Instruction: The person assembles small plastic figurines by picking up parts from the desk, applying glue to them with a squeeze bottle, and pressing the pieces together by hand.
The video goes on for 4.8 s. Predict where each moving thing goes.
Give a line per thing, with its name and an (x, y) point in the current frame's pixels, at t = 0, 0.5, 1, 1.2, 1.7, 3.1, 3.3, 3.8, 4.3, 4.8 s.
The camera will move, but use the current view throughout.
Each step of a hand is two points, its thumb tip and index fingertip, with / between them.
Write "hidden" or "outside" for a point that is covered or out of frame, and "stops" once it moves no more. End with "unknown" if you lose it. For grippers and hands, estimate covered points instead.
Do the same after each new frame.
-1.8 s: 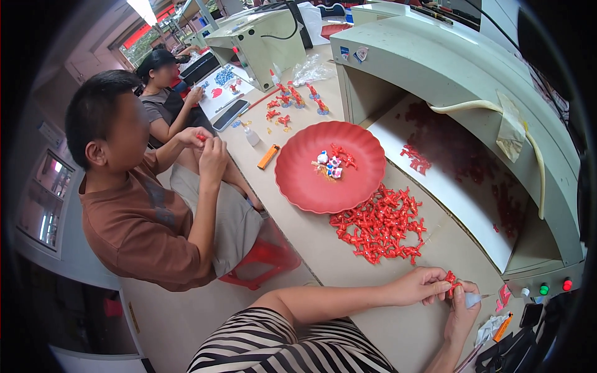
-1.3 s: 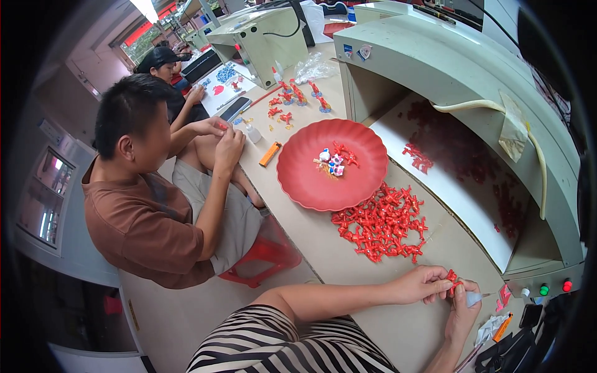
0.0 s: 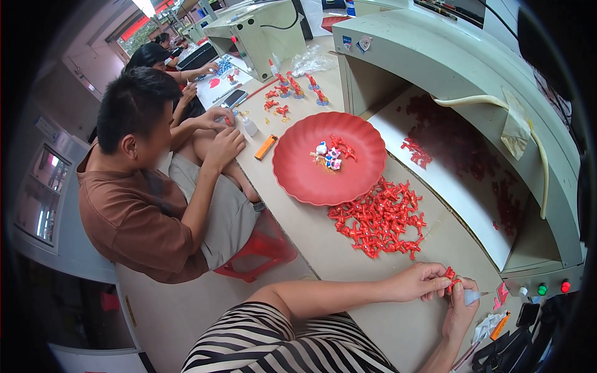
glue squeeze bottle: (471, 297) (471, 296) (470, 297) (464, 297) (458, 296) (468, 292) stops
red figurine body: (451, 278) (451, 277) (448, 278) (443, 274) (443, 271) (436, 261) stops
left hand: (449, 282)/(444, 289) (448, 282)/(446, 288) (443, 281)/(444, 284) (438, 280)/(445, 275) (438, 263)/(444, 260) (435, 270)/(440, 258) stops
right hand: (459, 285)/(458, 284) (459, 284)/(459, 283) (456, 285)/(457, 279) (453, 285)/(453, 277) (446, 285)/(450, 273) (458, 292)/(471, 291) (454, 292)/(467, 291) stops

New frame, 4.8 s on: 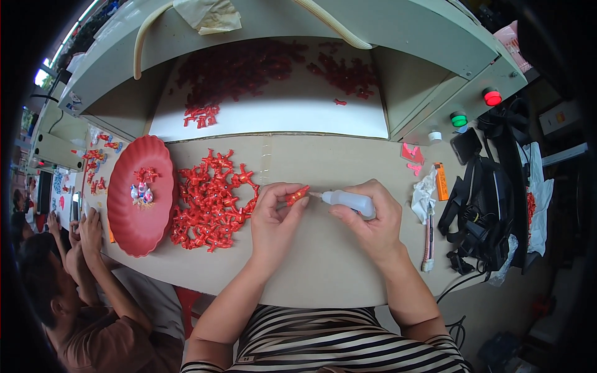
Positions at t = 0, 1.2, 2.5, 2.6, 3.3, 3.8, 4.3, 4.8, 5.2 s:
glue squeeze bottle: (351, 202) (349, 202) (349, 204) (349, 204) (367, 179) (362, 110) (364, 110) (369, 182) (362, 187)
red figurine body: (298, 195) (299, 195) (299, 195) (299, 195) (299, 194) (309, 191) (312, 191) (307, 192) (306, 196)
small red figurine limb: (340, 103) (340, 103) (340, 103) (340, 103) (340, 103) (340, 103) (341, 138) (340, 182) (332, 184)
left hand: (305, 202)/(300, 188) (306, 203)/(302, 190) (305, 202)/(301, 189) (305, 203)/(301, 190) (305, 203)/(301, 189) (312, 200)/(308, 184) (316, 199)/(314, 186) (311, 201)/(305, 187) (311, 205)/(308, 188)
right hand: (332, 213)/(352, 197) (331, 214)/(350, 196) (330, 216)/(351, 199) (330, 216)/(351, 200) (358, 191)/(370, 179) (355, 113)/(357, 105) (344, 121)/(344, 113) (350, 182)/(349, 175) (341, 188)/(336, 181)

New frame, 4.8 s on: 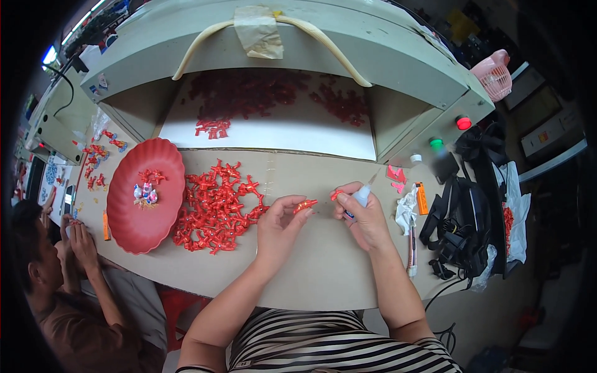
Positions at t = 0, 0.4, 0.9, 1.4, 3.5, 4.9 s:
glue squeeze bottle: (360, 197) (354, 202) (353, 206) (351, 208) (354, 215) (357, 211)
red figurine body: (305, 205) (304, 208) (305, 209) (309, 213) (321, 218) (324, 215)
small red figurine limb: (336, 195) (329, 197) (327, 200) (324, 203) (325, 212) (327, 209)
left hand: (308, 213)/(303, 201) (308, 217)/(306, 201) (309, 217)/(305, 203) (311, 220)/(309, 206) (316, 218)/(321, 209) (319, 215)/(323, 209)
right hand: (344, 196)/(342, 191) (336, 201)/(331, 196) (334, 204)/(333, 197) (331, 206)/(330, 201) (335, 213)/(337, 211) (338, 209)/(339, 206)

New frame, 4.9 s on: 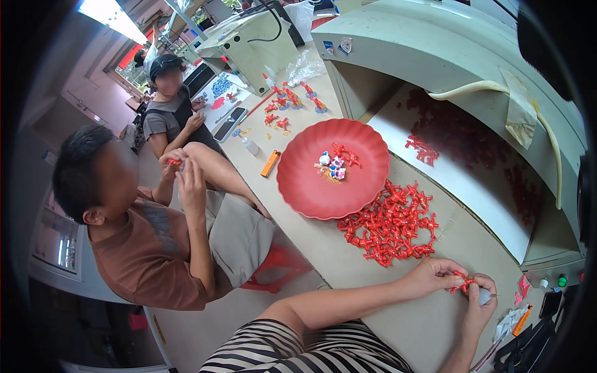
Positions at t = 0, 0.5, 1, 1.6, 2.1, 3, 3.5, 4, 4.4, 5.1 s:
glue squeeze bottle: (484, 297) (484, 293) (482, 296) (471, 296) (467, 299) (482, 297) (486, 294) (487, 293) (487, 293) (477, 297)
red figurine body: (463, 283) (462, 282) (462, 285) (447, 280) (444, 279) (463, 284) (467, 281) (467, 279) (467, 280) (456, 281)
small red figurine limb: (471, 281) (471, 279) (469, 282) (460, 282) (451, 283) (470, 283) (474, 279) (474, 277) (474, 277) (465, 281)
left hand: (461, 281)/(466, 277) (461, 279)/(466, 275) (459, 282)/(466, 276) (443, 282)/(450, 275) (440, 283)/(446, 275) (461, 283)/(467, 278) (464, 281)/(469, 275) (465, 279)/(470, 275) (464, 280)/(470, 275) (454, 284)/(460, 277)
right hand: (474, 285)/(476, 283) (473, 284)/(475, 281) (471, 286)/(474, 280) (457, 286)/(459, 282) (454, 290)/(457, 284) (473, 287)/(475, 285) (477, 283)/(478, 281) (479, 281)/(479, 278) (477, 283)/(478, 281) (467, 287)/(469, 285)

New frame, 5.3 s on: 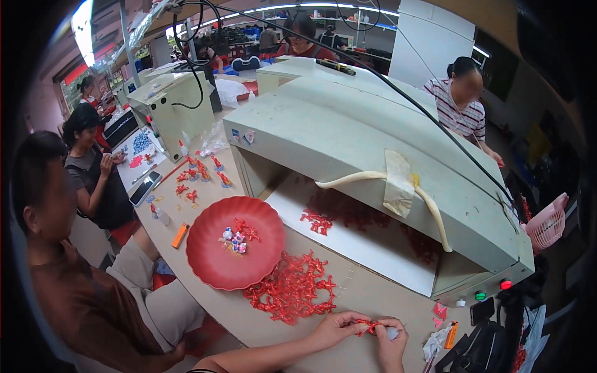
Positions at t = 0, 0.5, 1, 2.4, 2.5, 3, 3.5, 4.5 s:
left hand: (364, 328)/(370, 321) (364, 329)/(370, 322) (369, 327)/(375, 321) (367, 324)/(371, 317) (364, 323)/(368, 317) (359, 326)/(364, 318) (356, 321)/(364, 315) (355, 319)/(360, 316)

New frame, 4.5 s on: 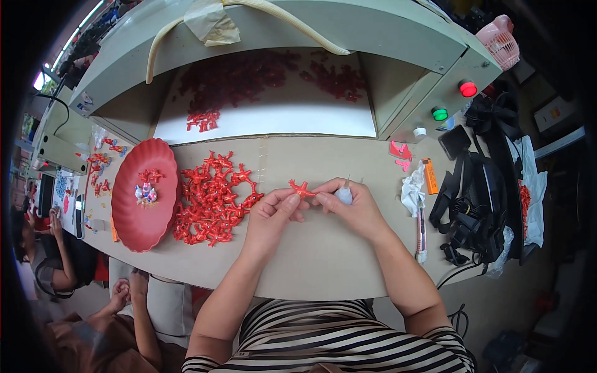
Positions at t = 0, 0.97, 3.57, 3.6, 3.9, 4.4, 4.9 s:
glue squeeze bottle: (343, 195) (343, 196) (337, 183) (337, 183) (329, 185) (347, 176) (342, 185)
red figurine body: hidden hidden hidden hidden hidden (278, 154) (305, 184)
left hand: (293, 200)/(300, 194) (296, 201)/(302, 196) (245, 97)/(248, 89) (245, 97)/(249, 88) (248, 93)/(247, 86) (266, 154)/(271, 138) (300, 190)/(302, 179)
right hand: (322, 198)/(317, 195) (323, 199)/(319, 198) (324, 188)/(327, 178) (320, 190)/(324, 181) (315, 194)/(320, 185) (337, 184)/(331, 171) (331, 193)/(324, 179)

